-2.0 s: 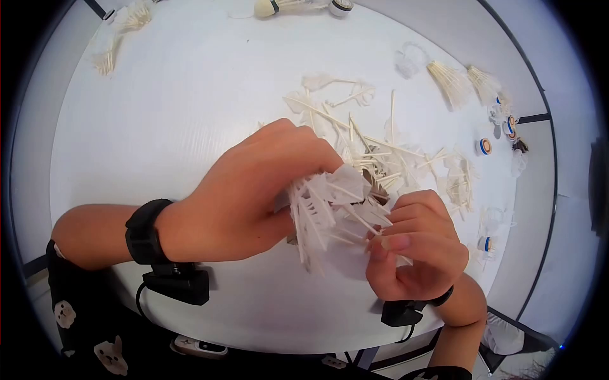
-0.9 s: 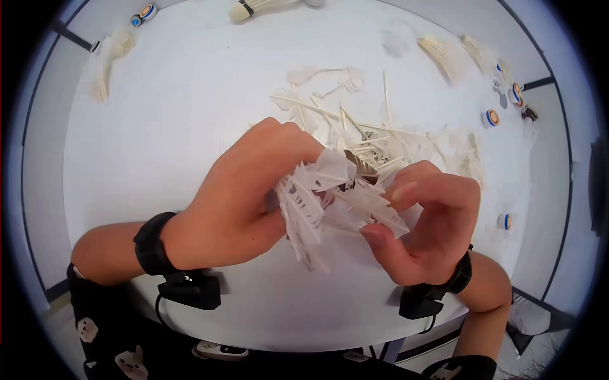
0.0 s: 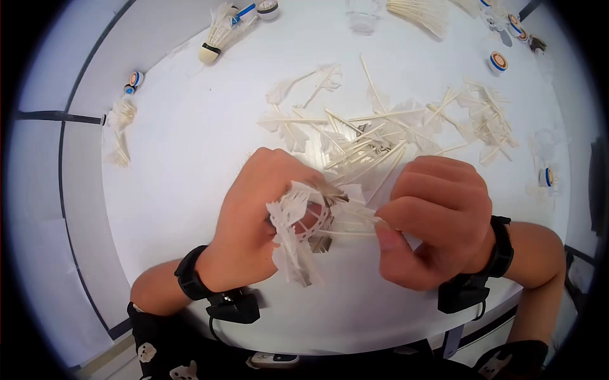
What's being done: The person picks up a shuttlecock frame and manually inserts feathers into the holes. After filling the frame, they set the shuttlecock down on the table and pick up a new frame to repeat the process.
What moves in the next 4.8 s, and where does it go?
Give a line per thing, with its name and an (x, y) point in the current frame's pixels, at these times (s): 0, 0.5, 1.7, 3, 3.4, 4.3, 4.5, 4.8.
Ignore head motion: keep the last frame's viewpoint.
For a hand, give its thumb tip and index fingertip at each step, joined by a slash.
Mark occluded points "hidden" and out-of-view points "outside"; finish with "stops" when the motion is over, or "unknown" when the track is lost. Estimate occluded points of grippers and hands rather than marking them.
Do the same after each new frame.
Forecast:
partly feathered shuttlecock with blue band: (306, 220) (303, 226) (271, 172) (311, 148) (314, 144) (299, 164) stops
left hand: (317, 220)/(317, 192) (317, 219)/(320, 192) (298, 207)/(294, 163) (301, 213)/(292, 147) (299, 213)/(293, 150) (304, 210)/(292, 163) stops
right hand: (395, 226)/(398, 223) (385, 227)/(393, 226) (381, 187)/(364, 159) (394, 147)/(374, 112) (390, 155)/(380, 117) (391, 145)/(371, 129) (389, 152)/(365, 138) (395, 147)/(385, 136)

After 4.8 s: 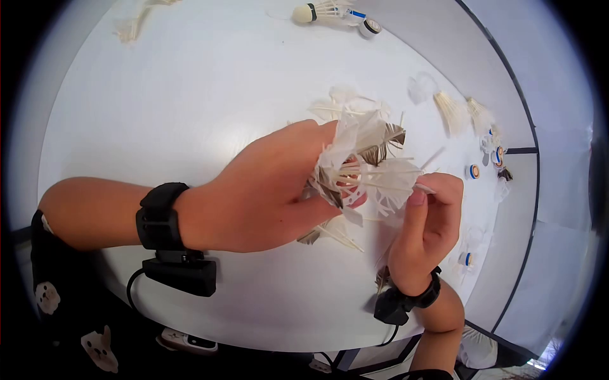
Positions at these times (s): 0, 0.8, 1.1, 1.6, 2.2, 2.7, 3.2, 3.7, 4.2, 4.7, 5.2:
partly feathered shuttlecock with blue band: (360, 166) (358, 169) (359, 170) (357, 173) (360, 161) (357, 183) (355, 188) (358, 188) (357, 188) (352, 189) (349, 195)
ragged white feather: (402, 188) (397, 195) (396, 192) (409, 196) (435, 218) (397, 252) (378, 244) (386, 245) (391, 237) (387, 229) (373, 219)
left hand: (338, 203)/(349, 164) (328, 206)/(355, 153) (346, 203)/(351, 167) (333, 202)/(353, 161) (332, 196)/(351, 144) (326, 184)/(348, 159) (321, 196)/(350, 167) (322, 200)/(352, 169) (321, 200)/(352, 170) (324, 195)/(345, 172) (325, 208)/(340, 178)
right hand: (415, 191)/(416, 181) (407, 199)/(423, 194) (405, 196)/(423, 193) (423, 200)/(431, 192) (435, 236)/(448, 234) (382, 280)/(409, 287) (382, 268)/(399, 271) (386, 264)/(413, 270) (390, 259)/(414, 261) (384, 247)/(409, 251) (378, 236)/(390, 235)

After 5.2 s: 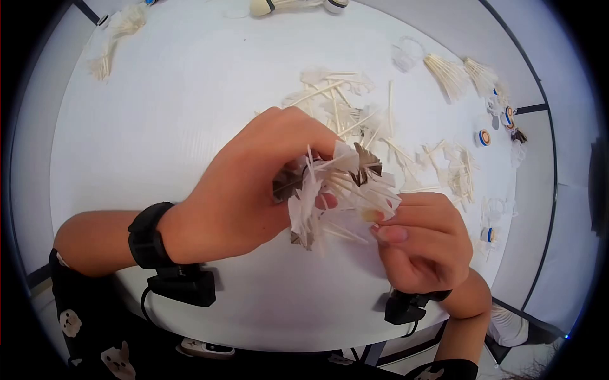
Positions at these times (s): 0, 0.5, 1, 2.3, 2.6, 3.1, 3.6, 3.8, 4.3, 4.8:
partly feathered shuttlecock with blue band: (335, 187) (341, 186) (340, 186) (329, 135) (334, 139) (339, 144) (325, 172) (303, 173) (349, 191) (346, 184)
ragged white feather: (362, 211) (362, 211) (351, 210) (363, 181) (366, 186) (386, 213) (414, 217) (424, 218) (442, 216) (438, 213)
left hand: (313, 205)/(319, 170) (314, 204)/(317, 176) (309, 201)/(318, 171) (329, 183)/(327, 151) (325, 187)/(326, 159) (319, 193)/(324, 149) (307, 195)/(327, 152) (319, 206)/(329, 152) (315, 198)/(336, 161) (313, 200)/(330, 158)
right hand: (373, 229)/(380, 229) (369, 231)/(379, 230) (361, 233)/(372, 227) (373, 193)/(381, 182) (367, 192)/(375, 184) (392, 200)/(378, 199) (397, 214)/(399, 232) (413, 213)/(403, 231) (442, 217)/(414, 231) (440, 220)/(404, 196)

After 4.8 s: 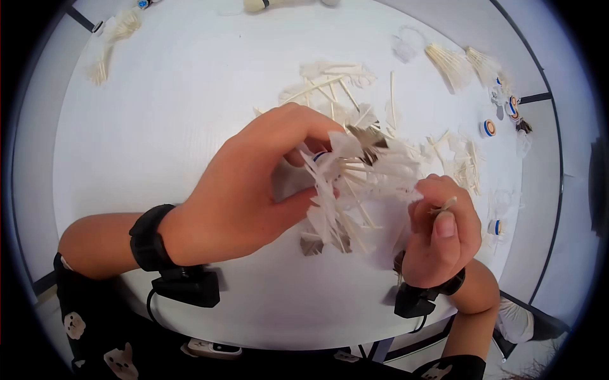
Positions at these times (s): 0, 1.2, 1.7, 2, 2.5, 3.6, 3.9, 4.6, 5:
partly feathered shuttlecock with blue band: (349, 179) (316, 165) (311, 187) (330, 190) (332, 184) (338, 192) stops
ragged white feather: (443, 206) (428, 221) (399, 203) (388, 203) (390, 203) (387, 205) (392, 205) (381, 202) (387, 203)
left hand: (316, 196)/(332, 153) (306, 185)/(310, 137) (317, 198)/(326, 145) (316, 196)/(340, 142) (312, 198)/(324, 143) (324, 193)/(344, 146) (327, 195)/(340, 143) (324, 189)/(341, 145) (328, 194)/(340, 145)
right hand: (446, 214)/(408, 190) (433, 237)/(445, 218) (407, 219)/(427, 198) (423, 211)/(416, 201) (427, 214)/(413, 203) (403, 213)/(411, 200) (401, 215)/(415, 202) (394, 211)/(406, 204) (399, 212)/(416, 203)

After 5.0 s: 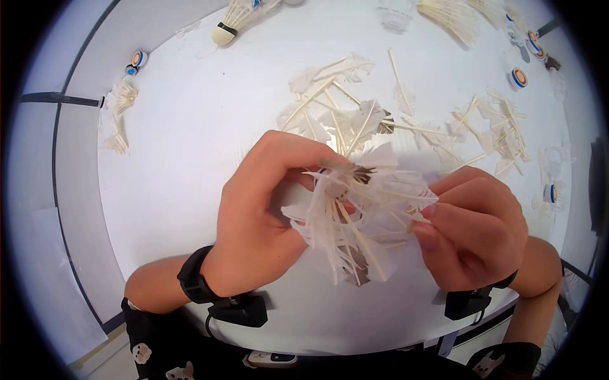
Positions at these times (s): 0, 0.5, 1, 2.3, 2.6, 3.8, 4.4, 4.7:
partly feathered shuttlecock with blue band: (350, 207) (352, 206) (281, 92) (301, 96) (300, 97) (356, 198) stops
white feather with long quill: hidden hidden hidden (388, 168) (390, 167) (456, 201) (425, 289) (391, 280)
left hand: (344, 212)/(339, 161) (335, 207)/(331, 161) (293, 164)/(273, 111) (305, 180)/(284, 116) (306, 180)/(288, 120) (328, 207)/(325, 175) (338, 205)/(328, 175) (339, 210)/(327, 175)
right hand: (421, 222)/(432, 215) (412, 218)/(423, 212) (413, 203)/(415, 172) (402, 184)/(398, 176) (407, 177)/(403, 159) (485, 234)/(495, 231) (421, 322)/(426, 351) (406, 314)/(389, 337)

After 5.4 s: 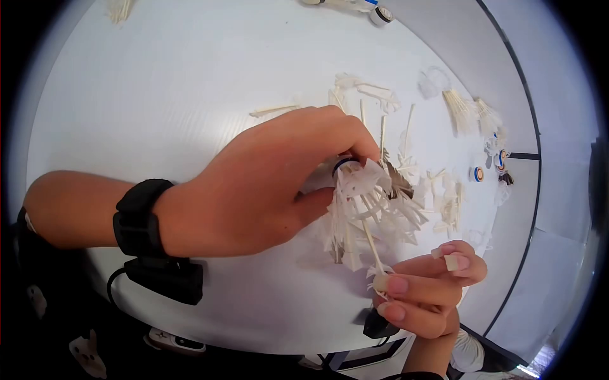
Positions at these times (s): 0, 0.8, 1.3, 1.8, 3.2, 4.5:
partly feathered shuttlecock with blue band: (369, 199) (369, 203) (372, 204) (375, 205) (373, 200) (371, 127)
white feather with long quill: (377, 260) (367, 239) (379, 243) (376, 240) hidden hidden
right hand: (369, 294)/(374, 306) (368, 268)/(364, 276) (398, 256)/(391, 269) (381, 252)/(377, 267) (389, 309)/(466, 335) (360, 237)/(372, 207)

